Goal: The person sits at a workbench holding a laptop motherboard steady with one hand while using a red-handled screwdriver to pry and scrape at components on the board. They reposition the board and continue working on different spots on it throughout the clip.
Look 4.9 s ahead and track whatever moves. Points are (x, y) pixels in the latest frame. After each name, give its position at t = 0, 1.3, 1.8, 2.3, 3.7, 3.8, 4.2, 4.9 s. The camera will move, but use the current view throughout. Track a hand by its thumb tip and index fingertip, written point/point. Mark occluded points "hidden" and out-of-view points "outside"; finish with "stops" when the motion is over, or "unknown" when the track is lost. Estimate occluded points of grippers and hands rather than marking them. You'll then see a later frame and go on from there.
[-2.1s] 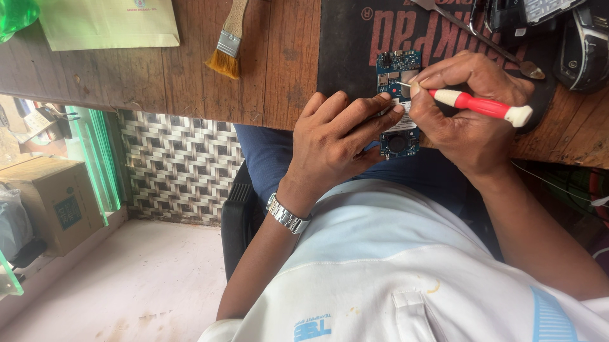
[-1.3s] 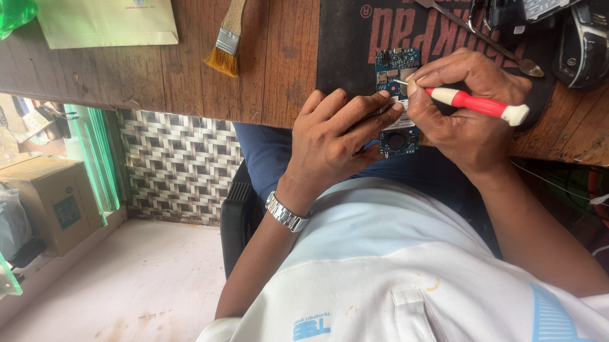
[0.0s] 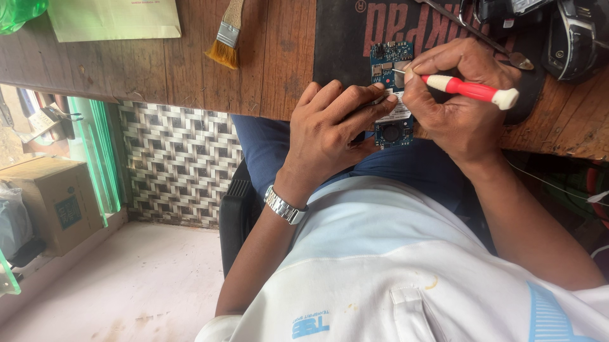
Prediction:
red and white screwdriver: (461, 86) (485, 80) (485, 79) (460, 106) (479, 56) (478, 52) (476, 50) (473, 49)
right hand: (411, 69)/(426, 74) (435, 56)/(449, 60) (433, 52)/(449, 59) (411, 80)/(428, 74) (477, 74)/(507, 53) (501, 67)/(520, 44) (458, 50)/(473, 41) (376, 23)/(379, 8)

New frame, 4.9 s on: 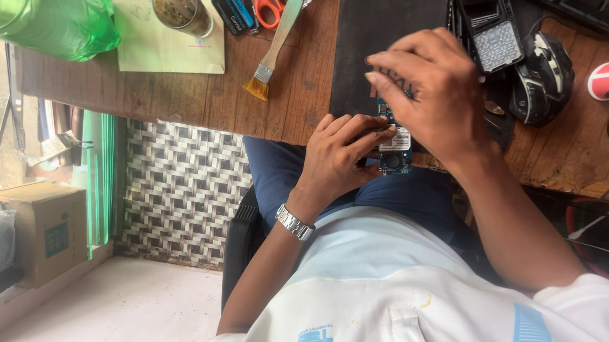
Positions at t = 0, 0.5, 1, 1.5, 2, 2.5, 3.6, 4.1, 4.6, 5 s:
red and white screwdriver: (455, 95) (453, 93) (453, 93) (453, 93) (453, 93) (453, 93) (458, 102) (502, 88) (467, 110) (465, 121)
left hand: (375, 160)/(394, 132) (381, 161)/(398, 130) (382, 163)/(402, 132) (384, 166)/(402, 134) (381, 164)/(402, 138) (381, 165)/(402, 138) (379, 164)/(399, 134) (375, 158)/(394, 133) (396, 186)/(393, 131) (397, 181)/(393, 128)
right hand: (376, 75)/(379, 64) (417, 102)/(422, 96) (406, 119)/(414, 111) (400, 127)/(400, 114) (410, 126)/(412, 121) (418, 124)/(414, 121) (457, 112)/(470, 98) (486, 96)/(504, 86) (432, 108)/(453, 99) (424, 116)/(444, 109)

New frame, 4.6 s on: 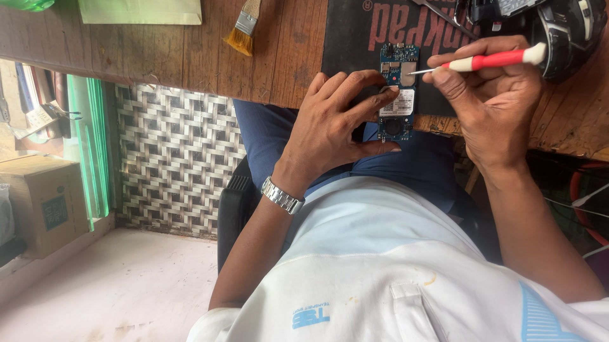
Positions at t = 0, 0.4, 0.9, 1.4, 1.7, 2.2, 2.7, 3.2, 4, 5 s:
red and white screwdriver: (479, 63) (476, 75) (485, 65) (455, 69) (477, 60) (467, 58) (463, 47) stops
blue circuit board: (398, 93) (397, 89) (402, 71) stops
left hand: (396, 154)/(395, 93) (398, 149)/(395, 89) (396, 129)/(391, 80) (395, 130)/(390, 83) (396, 130)/(388, 83) (397, 129)/(388, 85) (407, 126)/(390, 84) stops
right hand: (439, 65)/(462, 54) (430, 74)/(452, 65) (440, 61)/(460, 50) (420, 65)/(428, 66) (433, 59)/(447, 53) (424, 56)/(438, 50) (417, 47)/(434, 43) stops

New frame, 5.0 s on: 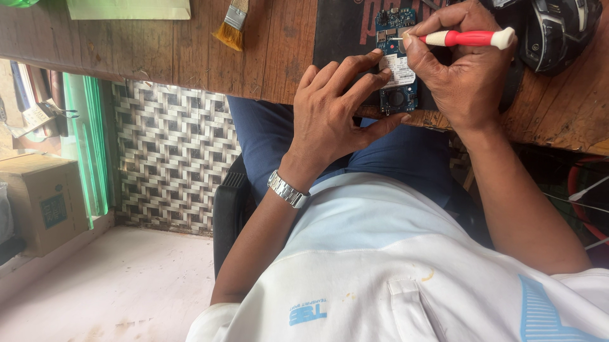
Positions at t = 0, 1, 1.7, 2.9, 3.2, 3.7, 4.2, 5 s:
red and white screwdriver: (454, 38) (452, 48) (464, 69) (463, 85) (461, 86) (464, 81) (459, 84) (458, 84)
blue circuit board: (397, 61) (393, 68) (395, 81) stops
left hand: (406, 120)/(385, 80) (376, 18)/outside (386, 32)/(394, 25) (391, 36)/(397, 25) (392, 38)/(398, 25) (392, 37)/(399, 23) (389, 38)/(396, 25) (387, 37)/(397, 24)
right hand: (410, 38)/(424, 38) (407, 45)/(424, 43) (416, 64)/(434, 58) (418, 71)/(434, 67) (417, 71)/(432, 71) (419, 66)/(436, 62) (415, 68)/(433, 64) (412, 68)/(429, 64)

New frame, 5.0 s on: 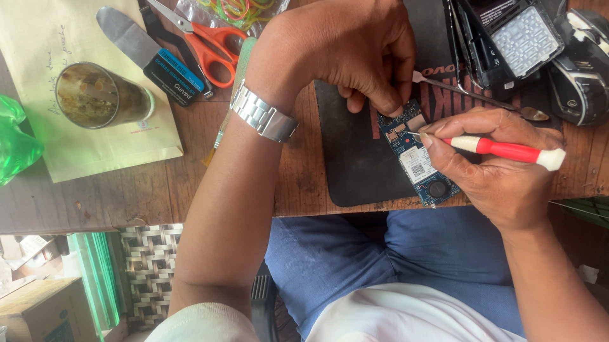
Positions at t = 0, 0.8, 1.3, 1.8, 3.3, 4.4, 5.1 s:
right hand: (428, 137)/(446, 130) (430, 137)/(448, 133) (429, 137)/(446, 132) (428, 136)/(447, 131) (425, 141)/(442, 134) (421, 141)/(434, 139) (420, 141)/(435, 139)

